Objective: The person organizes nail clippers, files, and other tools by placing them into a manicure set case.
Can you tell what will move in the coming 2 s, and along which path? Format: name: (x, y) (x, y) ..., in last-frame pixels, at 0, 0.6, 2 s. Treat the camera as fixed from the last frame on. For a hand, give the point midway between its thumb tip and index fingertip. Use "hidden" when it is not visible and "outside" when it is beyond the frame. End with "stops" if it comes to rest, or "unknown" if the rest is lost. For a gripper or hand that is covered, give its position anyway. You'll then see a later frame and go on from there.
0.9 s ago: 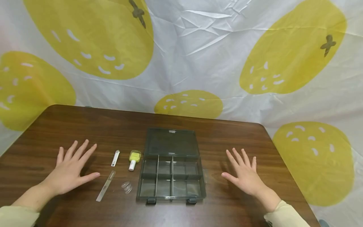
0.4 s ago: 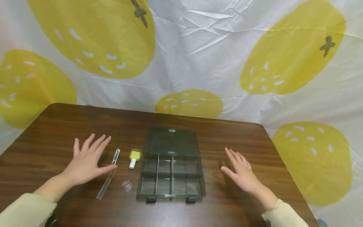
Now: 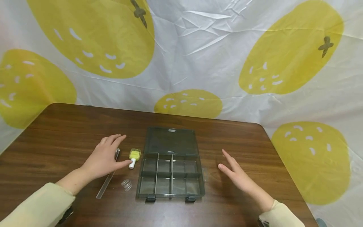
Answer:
left hand: (133, 146) (142, 148) (139, 149)
right hand: (221, 154) (214, 161) (203, 171)

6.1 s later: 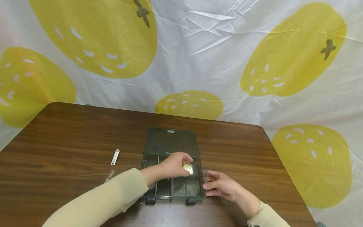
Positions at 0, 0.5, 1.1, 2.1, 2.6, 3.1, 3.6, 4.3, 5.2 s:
silver nail clipper: (115, 157) (115, 157) hidden (116, 157) (115, 155) (115, 153) (122, 154) (136, 155) (156, 155)
left hand: (192, 165) (185, 153) (153, 145) (125, 149) (122, 152) (122, 150) (130, 149) (143, 149) (161, 149)

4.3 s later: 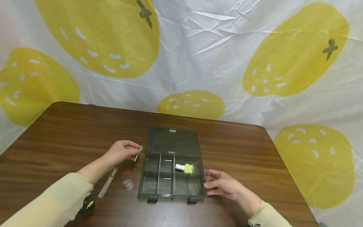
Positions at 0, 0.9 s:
silver nail clipper: (138, 153) (157, 153)
left hand: (145, 148) (163, 148)

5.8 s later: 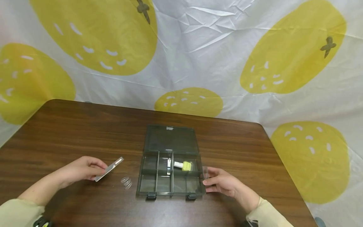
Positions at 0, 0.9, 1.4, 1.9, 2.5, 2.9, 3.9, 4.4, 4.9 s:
clear glass nail file: (109, 169) (120, 167) (137, 166) (155, 168) (173, 171) (183, 174) (189, 182) (187, 191) (187, 191)
left hand: (113, 168) (124, 165) (140, 164) (156, 167) (172, 168) (181, 171) (188, 178) (189, 176) (175, 166)

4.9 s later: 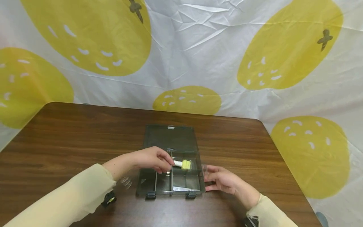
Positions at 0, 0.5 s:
left hand: (174, 164) (145, 163)

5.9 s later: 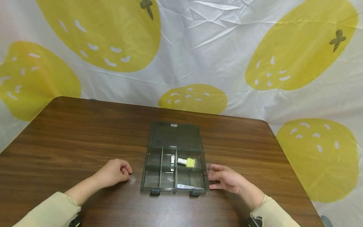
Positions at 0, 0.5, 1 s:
clear artificial nail tip: (131, 177) (131, 176) (137, 168)
left hand: (135, 173) (135, 171) (141, 164)

